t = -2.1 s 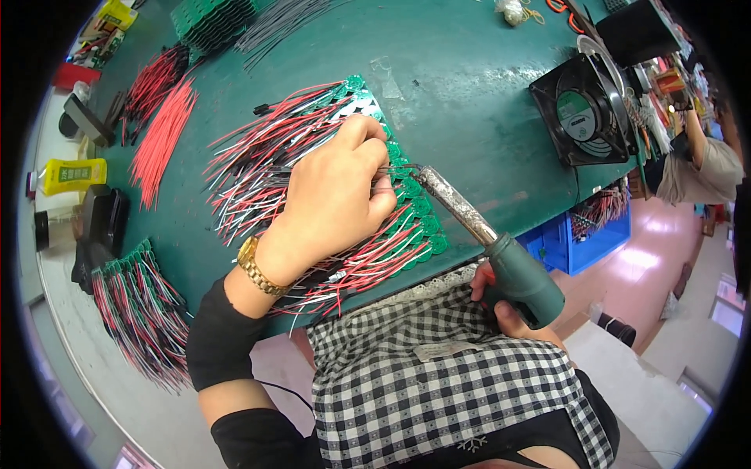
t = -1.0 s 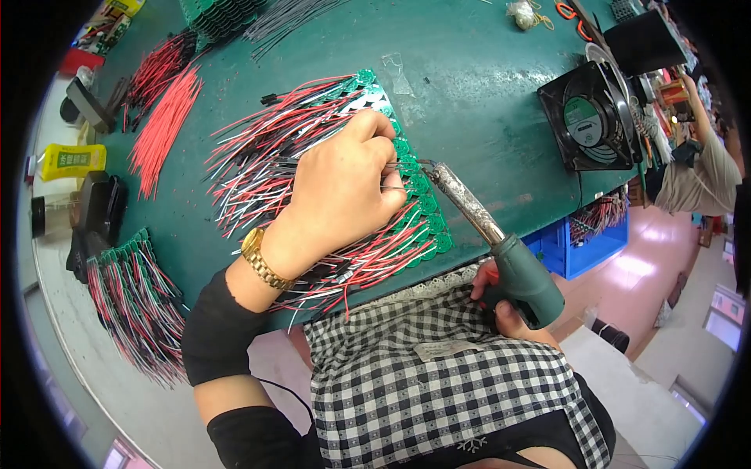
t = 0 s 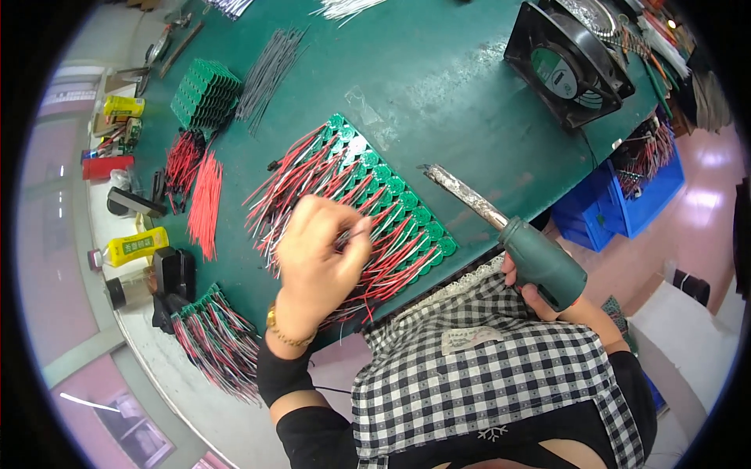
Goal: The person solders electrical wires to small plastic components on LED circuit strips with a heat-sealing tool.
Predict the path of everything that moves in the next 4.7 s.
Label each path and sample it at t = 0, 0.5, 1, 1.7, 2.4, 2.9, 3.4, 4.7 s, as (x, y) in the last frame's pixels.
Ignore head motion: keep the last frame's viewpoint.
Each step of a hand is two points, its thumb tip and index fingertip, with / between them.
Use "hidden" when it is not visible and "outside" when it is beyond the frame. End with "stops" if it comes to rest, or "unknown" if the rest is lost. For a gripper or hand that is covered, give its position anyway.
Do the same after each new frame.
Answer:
green soldering gun: (519, 237) (532, 247) (527, 253) (524, 258) (535, 248) (537, 249) (535, 256) (540, 253)
small bunch of gray wires: (352, 233) (374, 254) (369, 261) (367, 259) (372, 251) (384, 249) (395, 247) (399, 253)
left hand: (354, 220)/(351, 217) (377, 243)/(375, 242) (364, 238)/(368, 237) (369, 247)/(369, 244) (367, 245)/(370, 239) (315, 226)/(315, 221) (396, 231)/(395, 228) (395, 237)/(397, 231)
right hand: (519, 291)/(509, 274) (532, 297)/(517, 263) (517, 288)/(509, 267) (519, 300)/(512, 273) (530, 297)/(514, 267) (523, 300)/(524, 270) (526, 306)/(520, 280) (534, 303)/(521, 279)

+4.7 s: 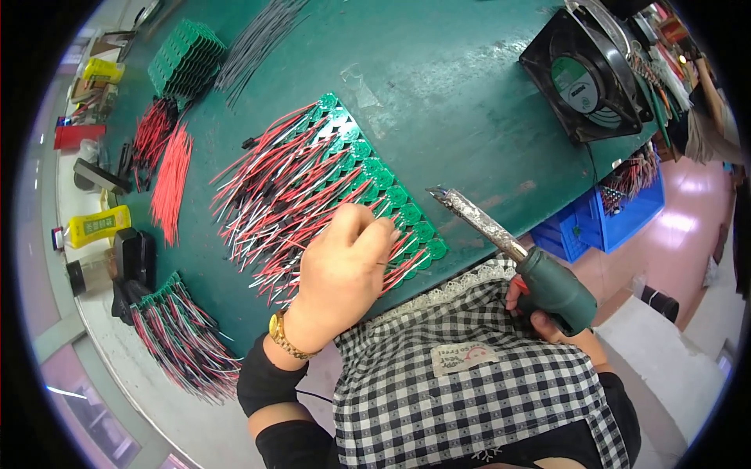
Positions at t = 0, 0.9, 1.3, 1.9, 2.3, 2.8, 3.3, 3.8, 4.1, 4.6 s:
green soldering gun: (535, 265) (525, 291) (537, 292) (544, 291) (533, 292) (546, 289) (541, 294) (543, 305) (536, 303) (555, 291)
small bunch of gray wires: (387, 256) (390, 272) (389, 271) (394, 270) (394, 268) (400, 271) (406, 266) stops
left hand: (384, 237)/(388, 232) (392, 253)/(390, 252) (391, 251)/(391, 251) (393, 250)/(393, 249) (392, 248)/(393, 247) (395, 252)/(395, 246) (402, 275)/(410, 264) (399, 276)/(400, 274) (396, 272)/(401, 275) (393, 273)/(400, 274)
right hand: (525, 316)/(513, 290) (518, 320)/(516, 298) (517, 332)/(515, 301) (517, 330)/(521, 302) (520, 326)/(522, 300) (519, 318)/(528, 302) (525, 317)/(528, 303) (530, 337)/(532, 308) (531, 332)/(528, 310) (548, 338)/(530, 303)

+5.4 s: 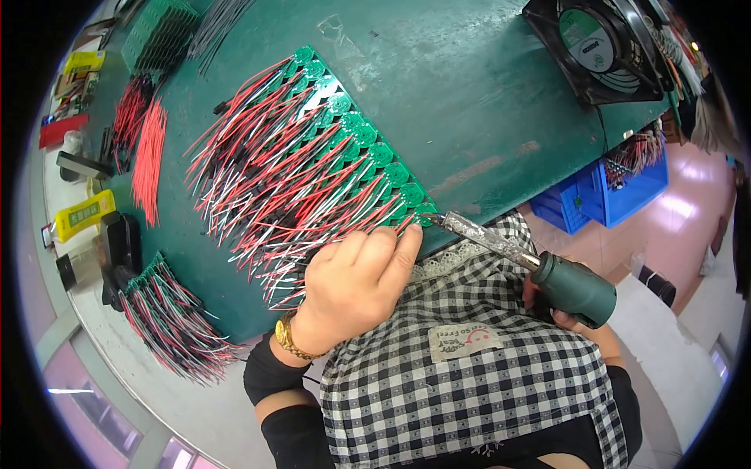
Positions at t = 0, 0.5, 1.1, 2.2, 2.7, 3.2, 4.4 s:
green soldering gun: (548, 271) (548, 277) (571, 259) (555, 234) (563, 221) (561, 202) (570, 182)
left hand: (390, 255)/(413, 227) (390, 249)/(413, 228) (390, 251)/(413, 230) (361, 275)/(339, 218) (401, 268)/(418, 237) (386, 258)/(390, 228) outside
right hand: (547, 317)/(528, 282) (537, 321)/(529, 278) (559, 311)/(534, 262) (553, 289)/(522, 244) (561, 277)/(528, 220) (562, 257)/(525, 215) (574, 250)/(534, 188)

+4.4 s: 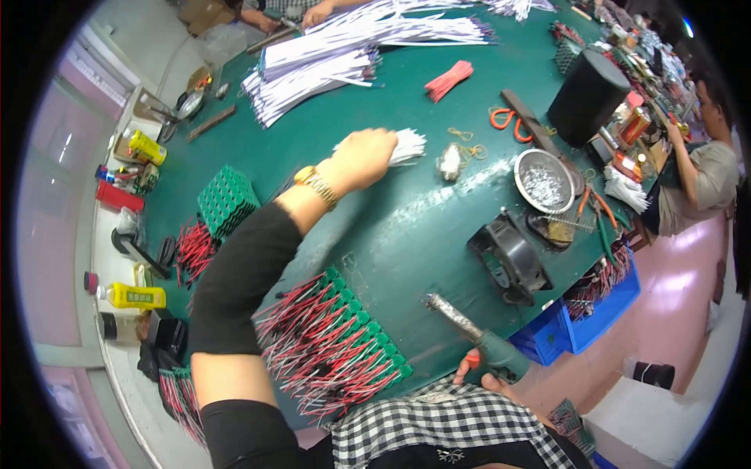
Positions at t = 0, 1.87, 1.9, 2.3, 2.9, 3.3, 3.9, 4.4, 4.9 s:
green soldering gun: (489, 345) (421, 307) (421, 306) (422, 311) (425, 316) (426, 318) (435, 307) (441, 291) (437, 298)
small bunch of white wires: (397, 147) (322, 282) (323, 284) (321, 287) (320, 287) (320, 288) (320, 286) (320, 286) (308, 292)
left hand: (379, 153)/(383, 149) (322, 286)/(320, 281) (321, 286)/(319, 281) (323, 287)/(321, 281) (324, 288)/(322, 284) (325, 289)/(322, 285) (326, 289)/(322, 284) (325, 287)/(322, 284) (310, 293)/(307, 283)
right hand: (489, 382)/(469, 350) (414, 347)/(416, 320) (413, 347)/(415, 321) (412, 351)/(415, 327) (425, 361)/(415, 352) (424, 364)/(415, 353) (427, 348)/(426, 325) (442, 334)/(431, 313) (433, 343)/(429, 318)

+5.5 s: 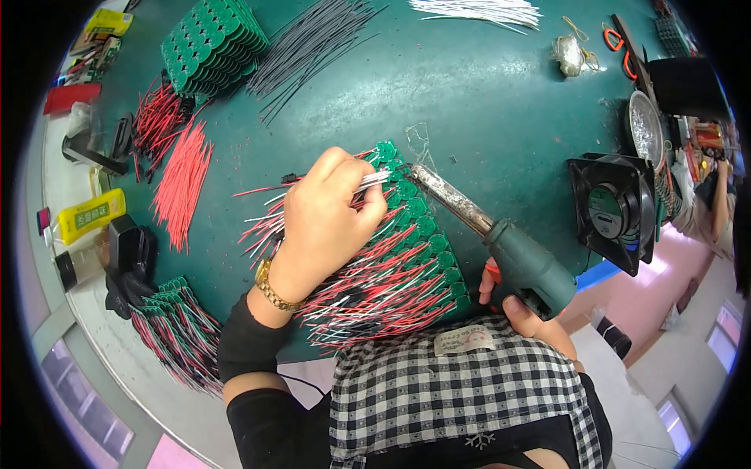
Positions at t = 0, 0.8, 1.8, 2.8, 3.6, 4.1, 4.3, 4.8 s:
green soldering gun: (507, 242) (521, 246) (509, 257) (519, 263) (526, 269) (495, 277) (492, 273) (490, 261)
small bunch of white wires: (371, 181) (372, 180) (385, 193) (384, 190) (387, 201) (383, 194) (382, 194) (392, 190)
left hand: (369, 185)/(368, 177) (368, 183)/(366, 179) (385, 200)/(379, 194) (382, 194)/(380, 187) (385, 202)/(383, 200) (385, 199)/(382, 199) stops
right hand: (503, 308)/(487, 260) (505, 303)/(492, 271) (505, 318)/(489, 281) (511, 321)/(495, 283) (513, 328)/(495, 274) (479, 328)/(472, 295) (476, 331)/(473, 286) (473, 311)/(470, 303)

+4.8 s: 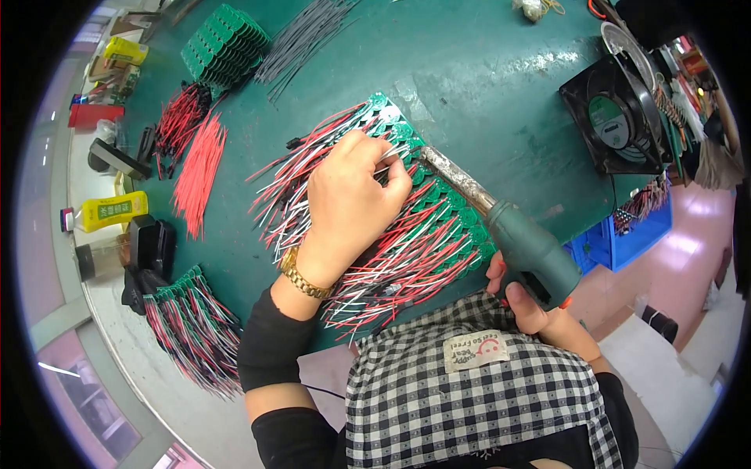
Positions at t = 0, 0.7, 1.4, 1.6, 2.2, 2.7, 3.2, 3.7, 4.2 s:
green soldering gun: (507, 223) (563, 250) (523, 247) (521, 245) (550, 257) (535, 254) (533, 259) (521, 267) (523, 266)
small bunch of white wires: (390, 156) (387, 152) (403, 167) (404, 167) (396, 168) (381, 160) (417, 193) (407, 190) (408, 190)
left hand: (388, 161)/(384, 160) (389, 163)/(383, 159) (404, 177)/(399, 175) (405, 178)/(400, 176) (399, 178)/(393, 172) (385, 168)/(384, 157) (404, 196)/(407, 192) stops
right hand: (497, 283)/(492, 273) (526, 307)/(521, 256) (506, 296)/(503, 276) (507, 295)/(503, 272) (525, 304)/(516, 270) (517, 298)/(511, 277) (520, 313)/(511, 271) (509, 311)/(503, 291) (509, 312)/(505, 293)

